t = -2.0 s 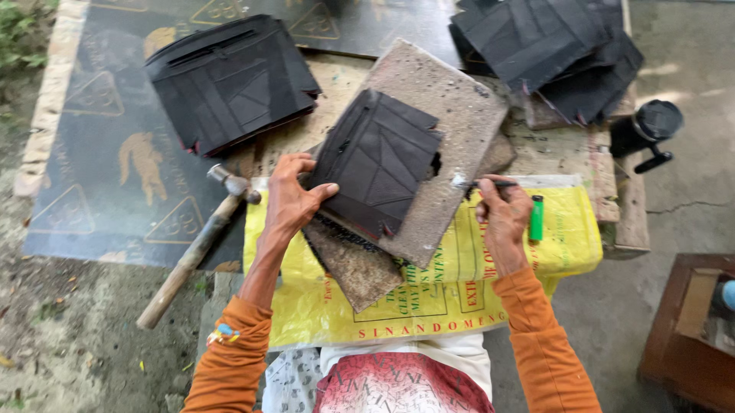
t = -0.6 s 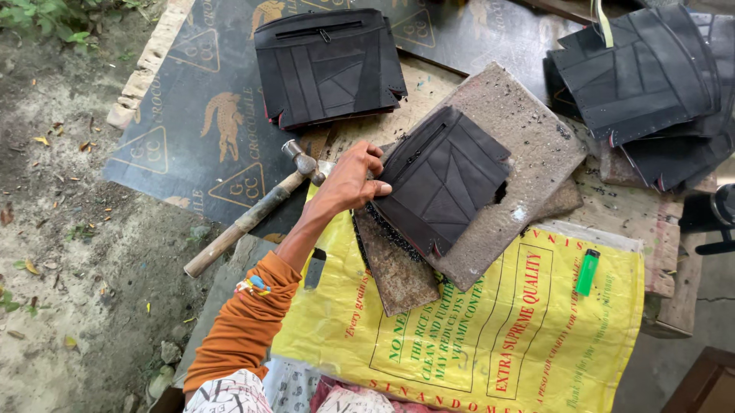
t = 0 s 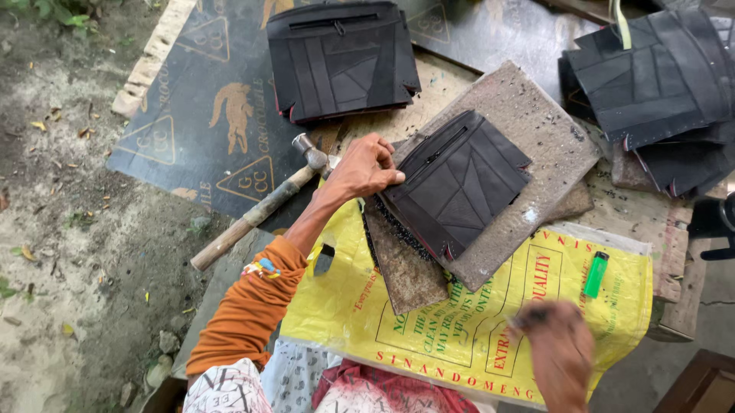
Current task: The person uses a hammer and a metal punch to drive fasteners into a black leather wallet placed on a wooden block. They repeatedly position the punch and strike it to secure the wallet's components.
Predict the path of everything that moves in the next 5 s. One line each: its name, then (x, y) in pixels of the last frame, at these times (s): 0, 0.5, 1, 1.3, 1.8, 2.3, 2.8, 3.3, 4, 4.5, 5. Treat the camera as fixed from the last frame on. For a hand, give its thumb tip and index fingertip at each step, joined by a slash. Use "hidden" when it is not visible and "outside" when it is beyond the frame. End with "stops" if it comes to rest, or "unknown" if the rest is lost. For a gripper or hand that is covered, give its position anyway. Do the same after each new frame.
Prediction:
ball-peen hammer with wooden handle: (265, 206) (265, 206) (265, 206) (265, 206) (265, 206) (266, 196) (256, 192) (259, 207) (329, 202) (326, 165) (323, 210)
slim dark metal punch: (531, 319) (446, 188) (441, 184) (446, 183) (427, 188) (416, 179) (413, 177) (412, 176) (402, 178) (400, 179) (418, 176)
black leather wallet with zipper: (457, 184) (458, 169) (454, 167) stops
left hand: (399, 181)/(385, 176) (398, 169)/(386, 169) (398, 178)/(382, 168) (397, 177)/(382, 164) (398, 174)/(382, 165) (315, 177)/(298, 153) (293, 169)/(278, 166) (294, 193)/(280, 196) (369, 202)/(351, 196) (364, 173)/(354, 157) (356, 201)/(330, 202)
right hand: (564, 312)/(539, 311) (429, 185)/(435, 181) (425, 181)/(433, 186) (430, 179)/(438, 180) (418, 185)/(424, 189) (410, 175)/(413, 182) (407, 172)/(408, 179) (404, 175)/(406, 178) (393, 179)/(402, 180) (390, 182)/(397, 180) (410, 171)/(415, 177)

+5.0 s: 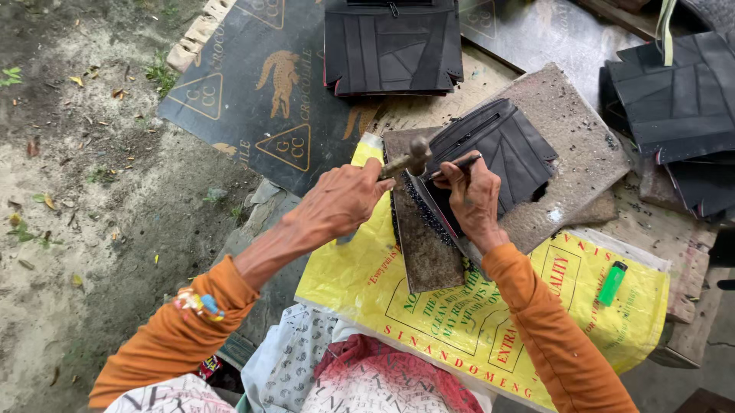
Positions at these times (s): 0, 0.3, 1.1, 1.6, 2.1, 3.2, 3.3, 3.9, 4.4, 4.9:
ball-peen hammer with wooden handle: (358, 187) (366, 186) (366, 173) (405, 131) (363, 182) (356, 176) (357, 175) (400, 139) (367, 179) (360, 179)
slim dark metal punch: (452, 168) (453, 173) (444, 174) (441, 171) (460, 169) (454, 177) (452, 177) (445, 178) (457, 173) (461, 182)
left hand: (392, 182)/(365, 181) (402, 183)/(380, 179) (408, 172)/(381, 171) (438, 147)/(428, 137) (400, 181)/(375, 178) (395, 173)/(371, 169) (398, 171)/(374, 166) (442, 140)/(419, 134) (404, 175)/(378, 170) (391, 177)/(374, 171)
right hand: (446, 161)/(449, 169) (446, 171)/(448, 172) (436, 170)/(439, 174) (433, 172)/(440, 173) (453, 162)/(454, 169) (448, 174)/(447, 178) (447, 175)/(446, 178) (437, 173)/(444, 179) (448, 168)/(452, 175) (455, 181)/(453, 187)

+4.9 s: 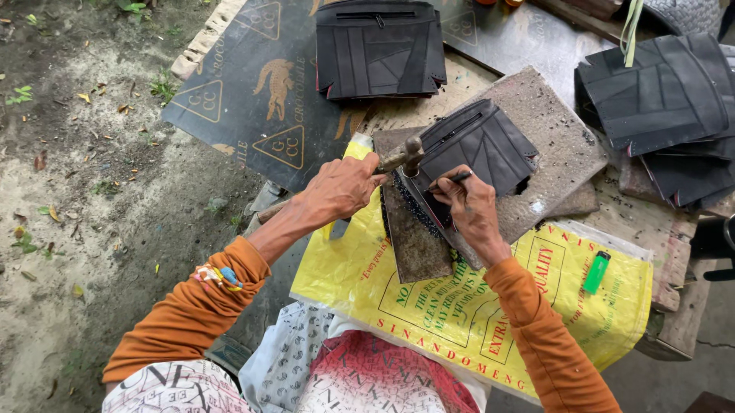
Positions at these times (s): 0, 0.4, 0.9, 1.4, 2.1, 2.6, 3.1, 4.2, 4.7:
ball-peen hammer with wooden handle: (350, 179) (353, 179) (302, 155) (307, 151) stops
slim dark metal punch: (449, 180) (447, 180) (511, 211) (511, 232) (495, 221) (500, 217) (503, 200) (499, 195) (475, 194)
black leather wallet with zipper: (470, 161) (470, 161) (470, 161) (477, 163) (481, 157) (484, 159) (470, 151) (467, 147) (467, 146)
left hand: (381, 177)/(364, 172) (386, 178)/(366, 173) (334, 151)/(324, 134) (417, 173)/(424, 149) (436, 184)/(422, 175) (439, 185)/(424, 170) (433, 189)/(414, 182) stops
right hand: (443, 179)/(441, 185) (442, 179)/(440, 185) (512, 204)/(505, 208) (498, 232)/(495, 215) (474, 208)/(480, 213) (469, 207)/(483, 204) (475, 197)/(489, 193) (497, 187)/(489, 198) (467, 193)/(468, 191)

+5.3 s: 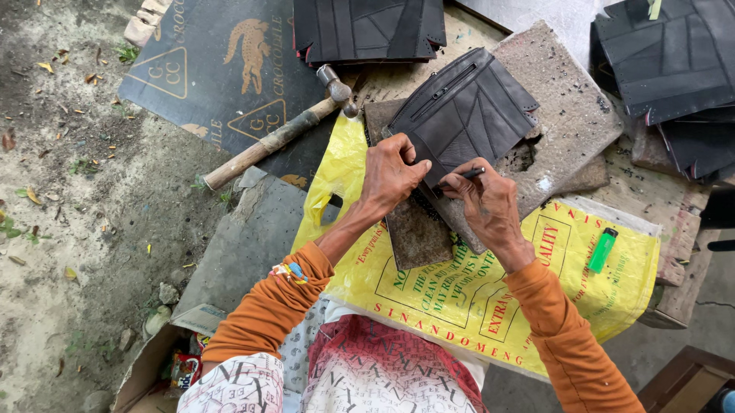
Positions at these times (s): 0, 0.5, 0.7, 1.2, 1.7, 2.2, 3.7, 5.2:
ball-peen hammer with wooden handle: (285, 132) (285, 132) (285, 132) (285, 132) (282, 128) (381, 178) (353, 165) (412, 126)
slim dark metal punch: (462, 178) (460, 178) (462, 177) (456, 177) (454, 174) (448, 179) (457, 164) (445, 164)
left hand: (428, 162)/(405, 166) (427, 162)/(406, 167) (427, 162)/(405, 166) (407, 149)/(398, 148) (311, 127)/(288, 115) (407, 185)/(386, 176) (381, 168)/(360, 160) (434, 152)/(413, 138)
right hand: (451, 177)/(452, 178) (451, 176)/(452, 178) (452, 175)/(452, 178) (446, 174)/(448, 177) (443, 171)/(447, 178) (440, 178)/(447, 182) (450, 163)/(450, 167) (438, 164)/(446, 168)

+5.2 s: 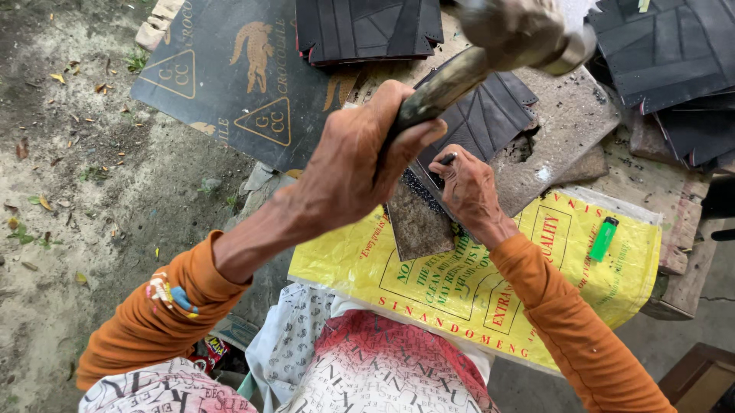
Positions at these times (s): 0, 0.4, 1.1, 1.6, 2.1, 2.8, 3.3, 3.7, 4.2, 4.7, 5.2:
ball-peen hammer with wooden handle: (402, 115) (359, 158) (352, 149) (282, 131) stops
slim dark metal punch: (443, 162) (446, 166) (466, 160) (467, 164) (523, 177) (506, 188) (505, 187) stops
left hand: (426, 142)/(407, 130) (385, 161)/(359, 158) (376, 156)/(352, 150) (314, 131)/(297, 117) (414, 158)/(427, 142) (414, 158)/(423, 141) (419, 153)/(422, 139) (414, 156)/(423, 140) (414, 161)/(423, 140) (426, 168)/(419, 143) (425, 166)/(419, 142)
right hand: (437, 161)/(445, 166) (436, 167)/(448, 169) (464, 151)/(461, 157) (465, 157)/(461, 163) (517, 169)/(511, 157) (492, 182)/(496, 174) (486, 181)/(491, 172) (469, 177)/(498, 167) (467, 178)/(495, 169) (463, 178)/(493, 169) (461, 179)/(492, 172)

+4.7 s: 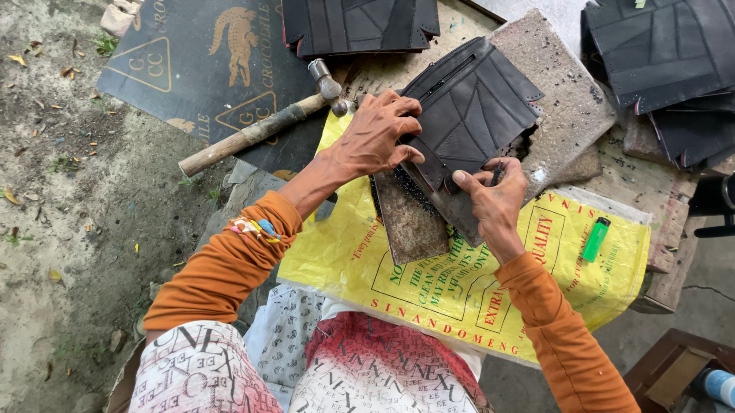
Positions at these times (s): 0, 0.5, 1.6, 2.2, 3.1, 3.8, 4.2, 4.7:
ball-peen hammer with wooden handle: (268, 125) (268, 125) (268, 125) (268, 125) (268, 125) (353, 142) (399, 151) (347, 151)
slim dark metal punch: (495, 178) (494, 180) (460, 154) (442, 158) stops
left hand: (419, 162)/(411, 136) (418, 161)/(412, 136) (416, 160)/(408, 136) (416, 159)/(407, 135) (410, 150)/(411, 117) (385, 149)/(366, 146) (435, 161)/(409, 145) (380, 151)/(357, 145)
right hand: (456, 172)/(486, 162) (454, 173)/(486, 166) (456, 149)/(458, 150) (441, 156)/(441, 156) (434, 153)/(438, 156) (434, 158)/(438, 162) (436, 161)/(435, 154) (430, 160)/(438, 162)

